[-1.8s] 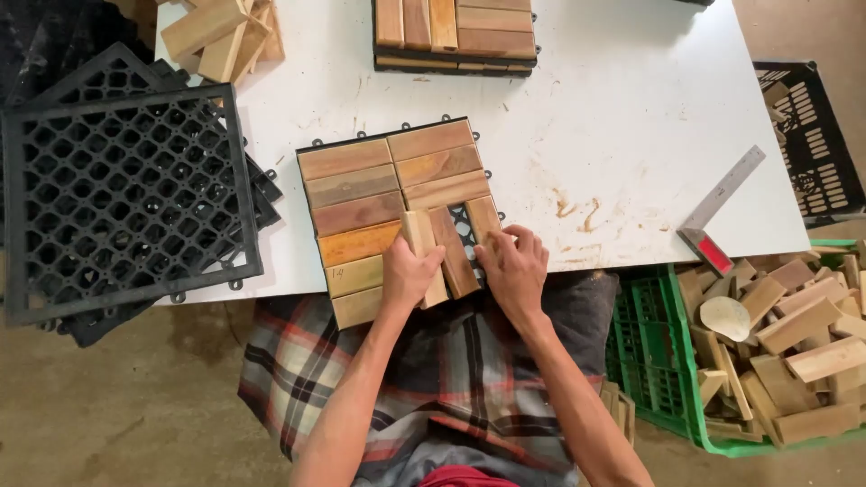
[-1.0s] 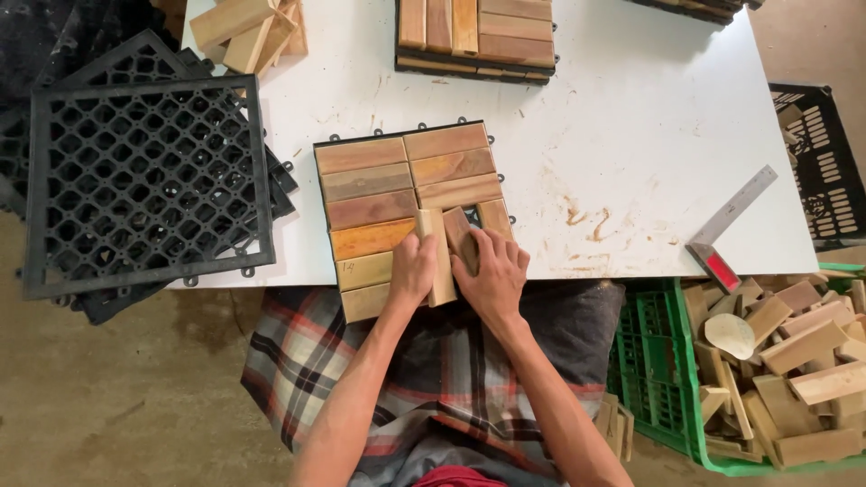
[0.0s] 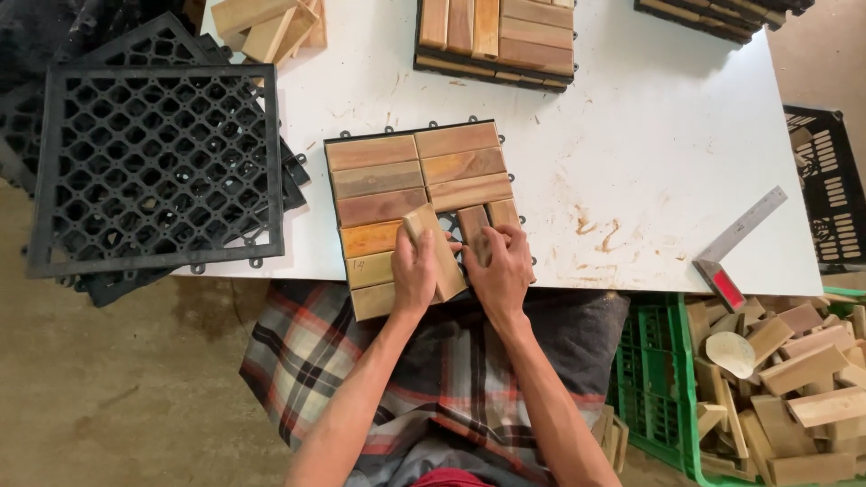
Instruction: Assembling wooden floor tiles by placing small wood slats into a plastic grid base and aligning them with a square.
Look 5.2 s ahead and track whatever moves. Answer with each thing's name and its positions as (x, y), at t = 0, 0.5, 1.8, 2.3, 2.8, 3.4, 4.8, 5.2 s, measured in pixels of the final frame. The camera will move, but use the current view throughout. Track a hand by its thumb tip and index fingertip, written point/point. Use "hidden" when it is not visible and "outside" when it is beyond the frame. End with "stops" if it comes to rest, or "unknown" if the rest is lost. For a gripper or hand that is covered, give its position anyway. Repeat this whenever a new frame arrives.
wooden slat tile on black plastic grid base: (429, 212) (429, 212) (429, 212) (426, 214) (449, 209) (464, 226) (457, 210) (457, 210)
pale beige wood slat: (436, 250) (433, 255) (471, 165) stops
dark brown wood slat: (478, 241) (478, 240) (453, 169) stops
light pinkish wood slat: (372, 152) (372, 152) (372, 152) (372, 152) (372, 152) (372, 152) (455, 238) (446, 236)
grey-brown wood slat: (377, 179) (377, 179) (377, 179) (377, 179) (377, 179) (377, 179) (503, 243) (538, 214)
left hand: (435, 229)/(434, 224) (439, 232)/(439, 216) (445, 227)/(438, 201) (402, 185)/(381, 151) (397, 235)/(367, 217) (420, 265)/(408, 247) (457, 234)/(456, 245) (464, 233)/(441, 230)
right hand: (467, 250)/(485, 231) (484, 240)/(487, 236) (463, 292)/(469, 273) (441, 340)/(443, 310) (507, 279)/(525, 244) (484, 322)/(519, 279) (504, 253)/(545, 238) (562, 216)/(586, 210)

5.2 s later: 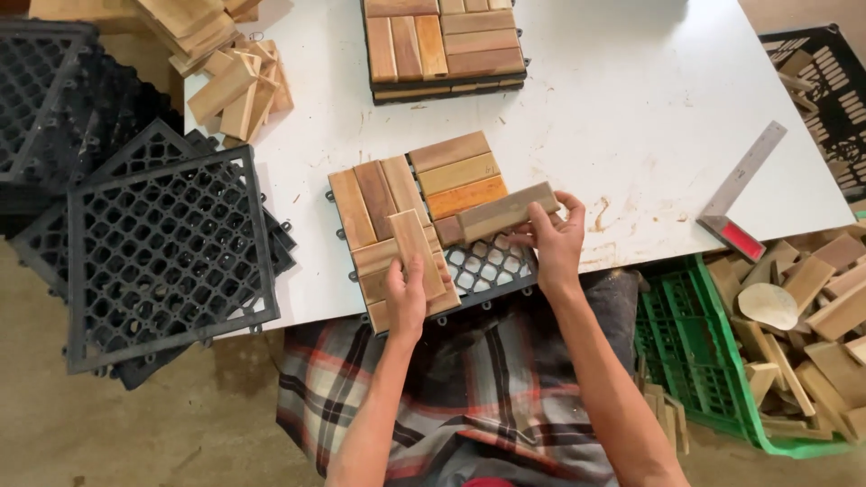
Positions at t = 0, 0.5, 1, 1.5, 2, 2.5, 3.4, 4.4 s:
wooden slat tile on black plastic grid base: (432, 225) (432, 225) (434, 231) (434, 233) (415, 219) stops
light pinkish wood slat: (417, 254) (417, 256) (407, 255) (408, 255) (412, 251) (417, 248) (418, 250) (453, 239)
grey-brown wood slat: (507, 212) (474, 232) (470, 238) (515, 227) (503, 236) (494, 209) (467, 223) (479, 238)
left hand: (434, 248)/(421, 249) (417, 252)/(422, 250) (421, 249)/(415, 246) (410, 258)/(403, 255) (426, 252)/(425, 251) (436, 243)/(424, 240) (432, 248)/(430, 245) (410, 256)/(446, 287)
right hand: (535, 208)/(558, 196) (487, 254)/(489, 199) (488, 260)/(493, 223) (507, 257)/(539, 241) (502, 259)/(529, 237) (491, 229)/(520, 210) (466, 236)/(479, 221) (458, 262)/(464, 245)

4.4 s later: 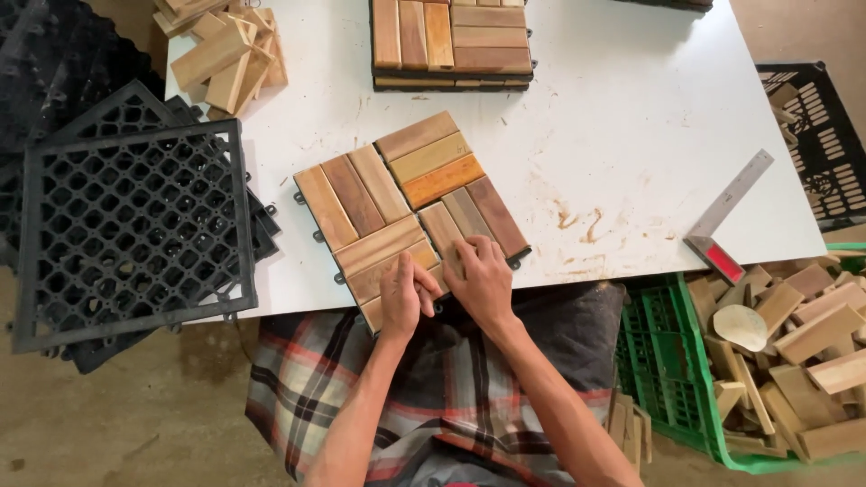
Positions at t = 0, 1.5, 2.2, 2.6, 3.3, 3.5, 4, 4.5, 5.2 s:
metal try square with red handle: (717, 214) (717, 214) (700, 225) (504, 298) (472, 283) (486, 248) (439, 201) (435, 215) (433, 211)
light pinkish wood slat: (445, 238) (415, 261) stops
left hand: (402, 252)/(435, 287) (371, 244)/(351, 216) (381, 247)/(372, 225) (559, 350)/(550, 274) (418, 283)/(366, 294) (363, 251)/(322, 257) (311, 185)/(313, 186) (311, 193)/(313, 195) (309, 208)/(310, 211)
right hand: (448, 261)/(456, 245) (569, 234)/(591, 214) (688, 266)/(691, 287) (601, 320)/(605, 312) (497, 271)/(499, 270) (529, 247)/(529, 236) (477, 217)/(479, 204) (477, 231)/(480, 224) (481, 222)/(486, 212)

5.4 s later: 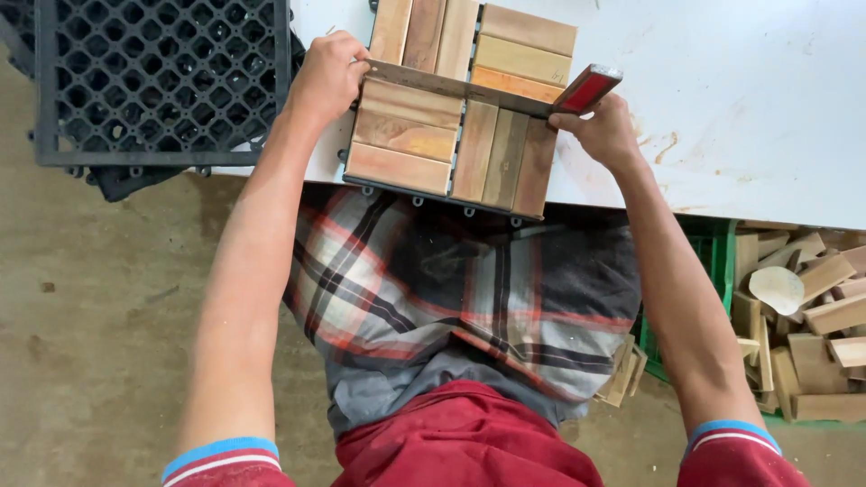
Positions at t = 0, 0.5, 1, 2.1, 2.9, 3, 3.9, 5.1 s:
wooden slat tile on black plastic grid base: (465, 96) (467, 96) (468, 99) (469, 101) (469, 101) (469, 101) (462, 110) (482, 114)
metal try square with red handle: (498, 99) (501, 98) (504, 97) (503, 101) (505, 99) (506, 100) (556, 140) (518, 115)
left hand: (362, 63)/(366, 67) (357, 67)/(354, 78) (364, 70)/(361, 82) (364, 87)/(357, 95) (363, 84)/(355, 94) (363, 83)/(356, 94) (382, 21)/(363, 1) (416, 74)/(385, 41)
right hand: (553, 120)/(559, 111) (555, 116)/(563, 103) (561, 113)/(563, 105) (561, 114)/(565, 106) (562, 110)/(565, 103) (562, 112)/(564, 106) (551, 211)/(568, 201) (566, 145)/(574, 135)

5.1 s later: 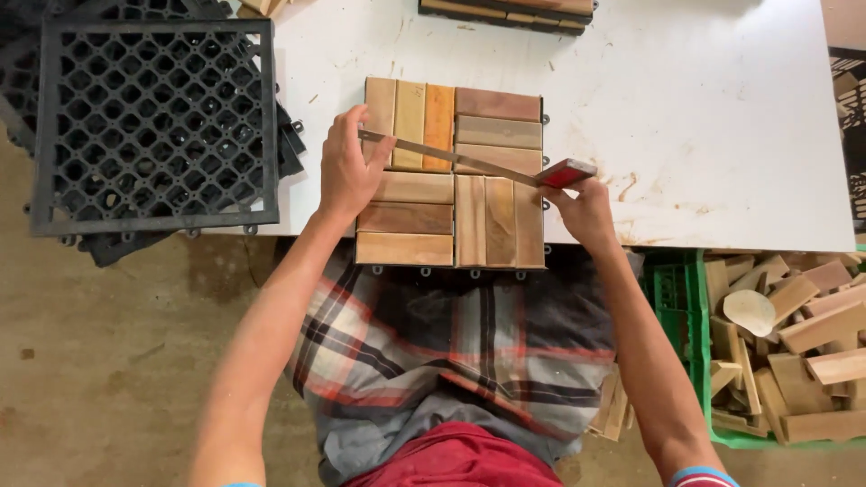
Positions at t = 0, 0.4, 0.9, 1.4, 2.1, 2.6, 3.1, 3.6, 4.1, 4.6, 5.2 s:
metal try square with red handle: (487, 168) (489, 169) (487, 169) (491, 165) (597, 214) (622, 154) (551, 275) (525, 296) stops
left hand: (393, 136)/(364, 109) (396, 164)/(375, 155) (384, 161)/(374, 166) (386, 148)/(372, 155) (465, 189)/(448, 155) (455, 185)/(451, 154) (445, 192)/(438, 156) stops
right hand: (537, 190)/(543, 180) (542, 180)/(541, 168) (539, 180)/(541, 167) (545, 182)/(547, 171) (607, 251)/(615, 235) (630, 190)/(633, 185) (562, 330)/(564, 320) (539, 365)/(540, 358) (531, 366)/(531, 358) (528, 362)/(528, 357) (527, 355)/(526, 351)

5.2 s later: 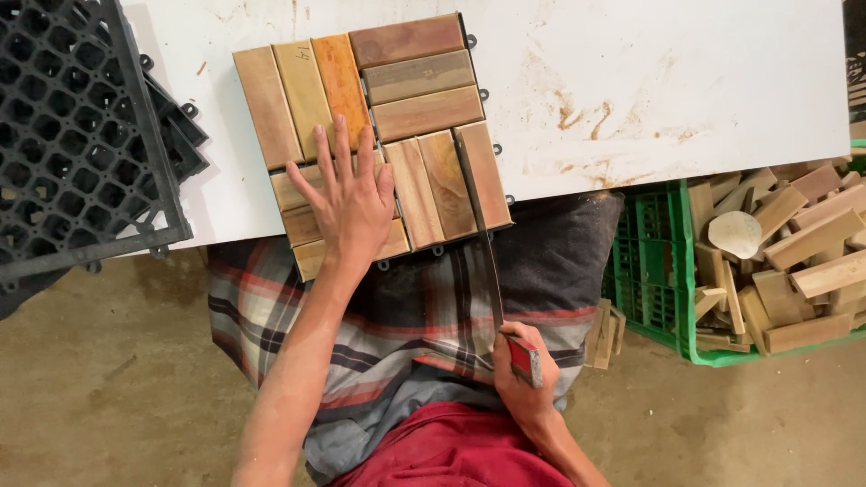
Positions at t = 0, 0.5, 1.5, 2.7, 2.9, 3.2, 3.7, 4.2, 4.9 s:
wooden slat tile on black plastic grid base: (379, 145) (379, 145) (379, 145) (379, 145) (379, 145) (379, 145) (379, 145) (379, 145) (384, 127)
metal try square with red handle: (491, 271) (484, 272) (456, 274) (440, 281) (434, 284) (429, 285) (429, 283) (609, 136) (663, 28)
right hand: (503, 338)/(502, 334) (500, 351)/(501, 341) (474, 344)/(473, 338) (459, 358)/(459, 354) (454, 364)/(453, 357) (448, 364)/(448, 355) (448, 361)/(447, 353) (630, 174)/(637, 170) (680, 89)/(659, 104)

